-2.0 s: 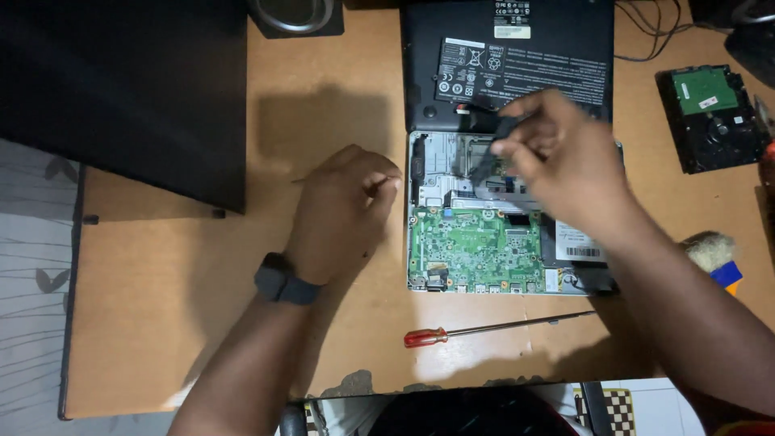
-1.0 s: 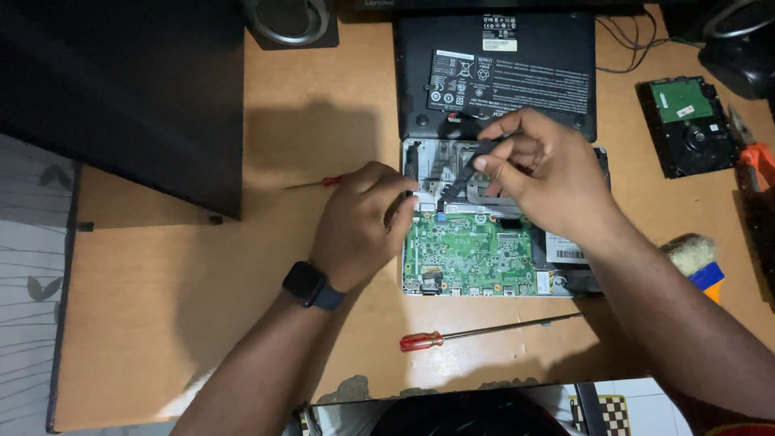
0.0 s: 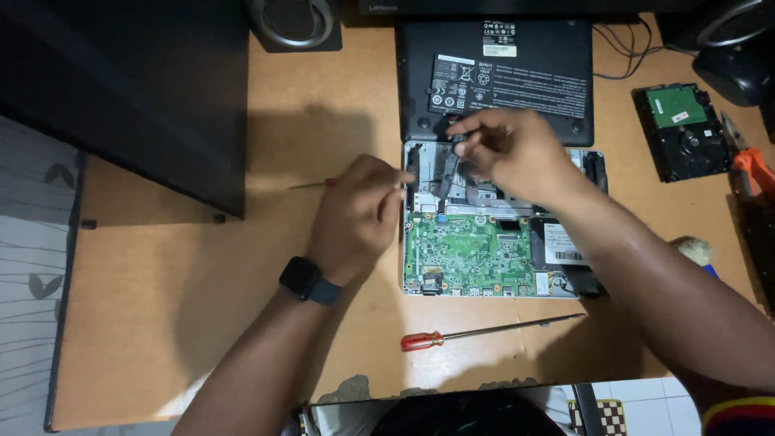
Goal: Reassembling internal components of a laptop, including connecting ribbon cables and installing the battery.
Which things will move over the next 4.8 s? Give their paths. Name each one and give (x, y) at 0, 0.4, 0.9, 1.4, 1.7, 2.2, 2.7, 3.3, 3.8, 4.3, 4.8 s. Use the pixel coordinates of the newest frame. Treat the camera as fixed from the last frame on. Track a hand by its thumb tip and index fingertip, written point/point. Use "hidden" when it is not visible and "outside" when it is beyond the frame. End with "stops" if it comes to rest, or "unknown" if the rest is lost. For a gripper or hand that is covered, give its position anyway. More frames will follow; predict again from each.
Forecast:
black plastic spacer strip: (449, 171) (429, 176) (427, 177) (427, 176) (426, 178) (427, 177) (428, 177) (433, 172) (433, 172) (433, 172) (429, 178)
left hand: (403, 185)/(414, 176) (407, 196)/(418, 189) (412, 200)/(419, 194) (417, 206)/(414, 209) (420, 212)/(415, 213) (424, 216)/(422, 210) (423, 215)/(422, 208) (423, 210)/(418, 217) (431, 217)/(440, 196) (435, 219)/(435, 199) (413, 220)/(402, 217)
right hand: (459, 153)/(452, 134) (439, 162)/(433, 146) (436, 164)/(431, 145) (432, 162)/(427, 145) (431, 163)/(431, 149) (440, 174)/(430, 169) (444, 173)/(433, 171) (547, 124)/(547, 66) (550, 126)/(540, 64) (539, 123)/(545, 60) (446, 179)/(446, 163)

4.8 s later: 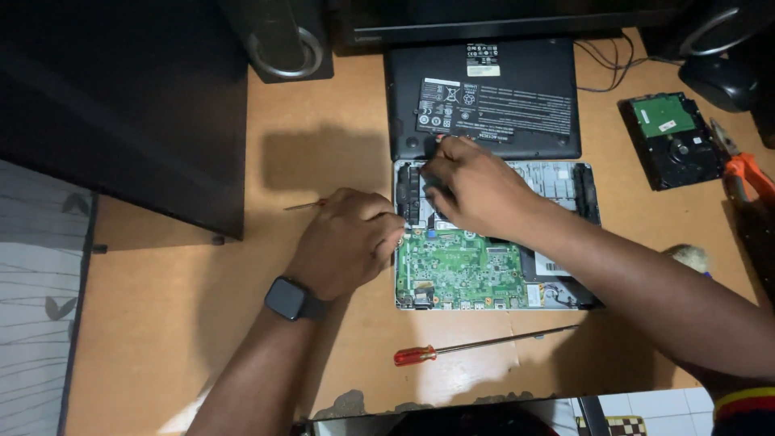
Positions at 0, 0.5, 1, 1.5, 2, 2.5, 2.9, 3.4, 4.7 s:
black laptop battery: (494, 113) (494, 113) (489, 112) (492, 117) (506, 195) (497, 200) stops
left hand: (400, 235)/(392, 232) (411, 233)/(407, 220) (402, 232)/(407, 218) (400, 230)/(406, 222) (398, 224)/(402, 216) (401, 229)/(409, 213) stops
right hand: (434, 194)/(434, 179) (442, 184)/(445, 165) (518, 150)/(519, 86) (537, 151)/(527, 84) (560, 219)/(540, 160) (548, 227)/(532, 168) (545, 222)/(526, 165) stops

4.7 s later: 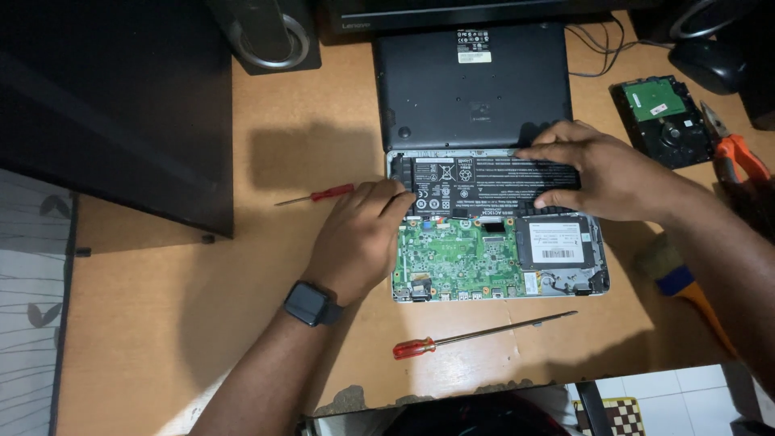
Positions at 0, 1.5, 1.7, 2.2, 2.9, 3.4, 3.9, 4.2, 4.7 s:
black laptop battery: (494, 185) (509, 178) (525, 177) (525, 171) (525, 173) (520, 175) (526, 172) (532, 175) (531, 132)
left hand: (386, 218)/(411, 199) (433, 225)/(445, 192) (467, 223)/(482, 169) (480, 220)/(492, 157) (475, 215)/(488, 144) (479, 210)/(486, 154) (484, 180)/(485, 158) (486, 169)/(489, 156) (471, 133)/(478, 118)
right hand: (542, 207)/(519, 154) (645, 276)/(638, 263) (639, 278)/(630, 265) (639, 281)/(624, 268) (642, 278)/(624, 268) (662, 222)/(649, 195) (622, 183)/(604, 163) (610, 175)/(594, 160) (590, 165)/(570, 155)

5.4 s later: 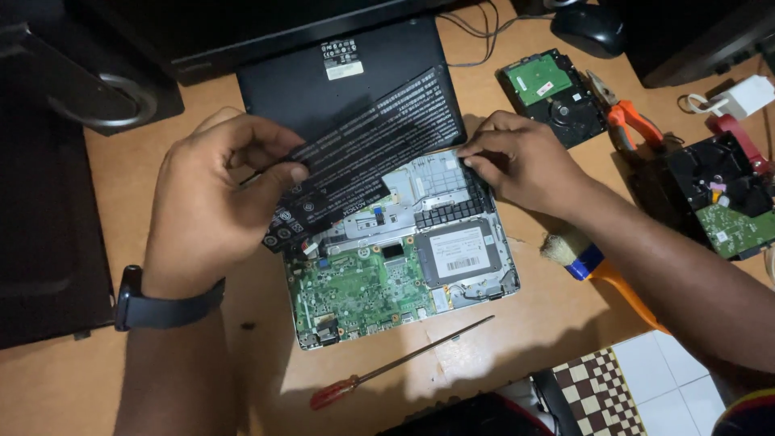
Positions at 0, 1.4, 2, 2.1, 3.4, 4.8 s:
black plastic spacer strip: hidden (267, 166) (294, 211) (293, 211) (281, 216) (289, 210)
black laptop battery: (361, 157) (431, 184) (505, 173) (504, 175) (402, 203) (380, 206)
left hand: (299, 170)/(300, 152) (281, 154)/(308, 140) (312, 222)/(293, 208) (310, 222)/(291, 206) (290, 226)/(284, 212) (299, 220)/(292, 195)
right hand: (466, 163)/(458, 153) (471, 238)/(451, 135) (524, 233)/(536, 133) (523, 235)/(535, 134) (442, 249)/(412, 165) (410, 243)/(389, 177)

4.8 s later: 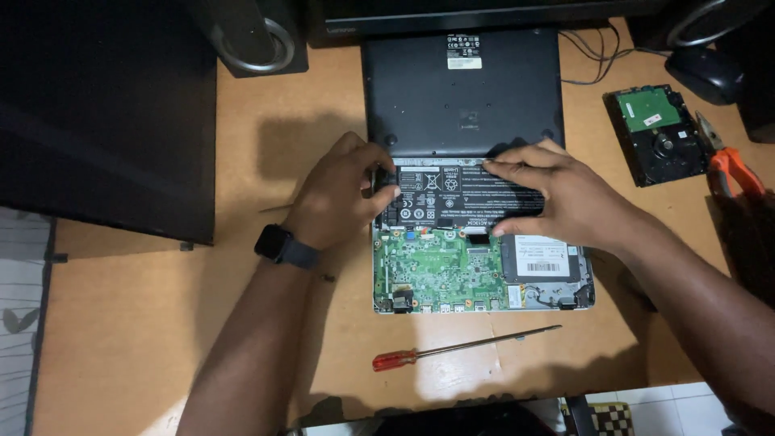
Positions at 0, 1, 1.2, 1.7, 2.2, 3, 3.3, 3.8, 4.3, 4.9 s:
black laptop battery: (472, 196) (474, 197) (478, 199) (480, 197) (475, 197) (473, 197) (474, 198) (474, 199) (490, 197) (490, 195)
left hand: (393, 192)/(392, 168) (401, 195)/(391, 170) (404, 197)/(393, 174) (395, 194)/(397, 172) (394, 194)/(395, 172) (389, 186)/(396, 174) (385, 183)/(396, 175) (402, 195)/(399, 167) (404, 189)/(410, 165) (540, 231)/(558, 160)
right hand: (495, 237)/(489, 171) (514, 228)/(499, 166) (564, 218)/(554, 157) (556, 227)/(540, 161) (553, 223)/(526, 164) (496, 232)/(476, 167) (487, 236)/(470, 166) (488, 236)/(474, 158) (665, 242)/(668, 202) (624, 270)/(611, 245)

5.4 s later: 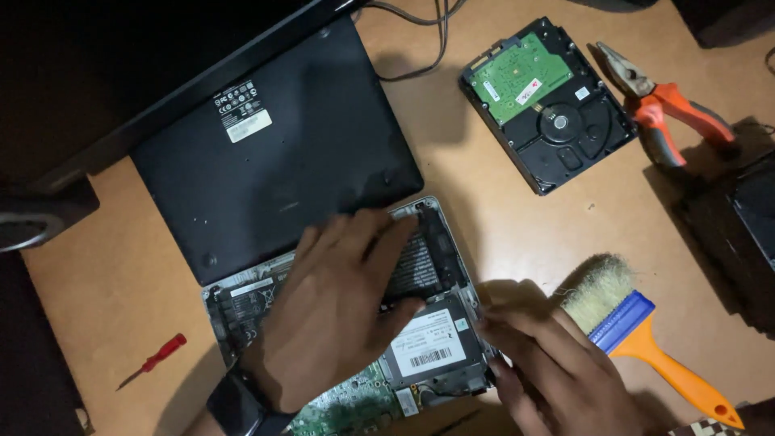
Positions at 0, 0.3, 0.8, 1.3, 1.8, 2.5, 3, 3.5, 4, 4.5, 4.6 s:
long red-handled screwdriver: (448, 428) (448, 428) (448, 428) (448, 428) (448, 428) (448, 428) (448, 428) outside outside outside outside
left hand: (417, 304)/(412, 220) (419, 303)/(412, 224) (412, 288)/(405, 223) (406, 283)/(400, 221) (396, 285)/(400, 225) (321, 409)/(318, 373) outside outside outside outside outside
right hand: (501, 364)/(480, 328) (501, 365)/(483, 333) (502, 361)/(482, 330) (503, 362)/(482, 334) (501, 358)/(479, 333) (506, 380)/(499, 363) (505, 385)/(493, 374) outside outside outside outside

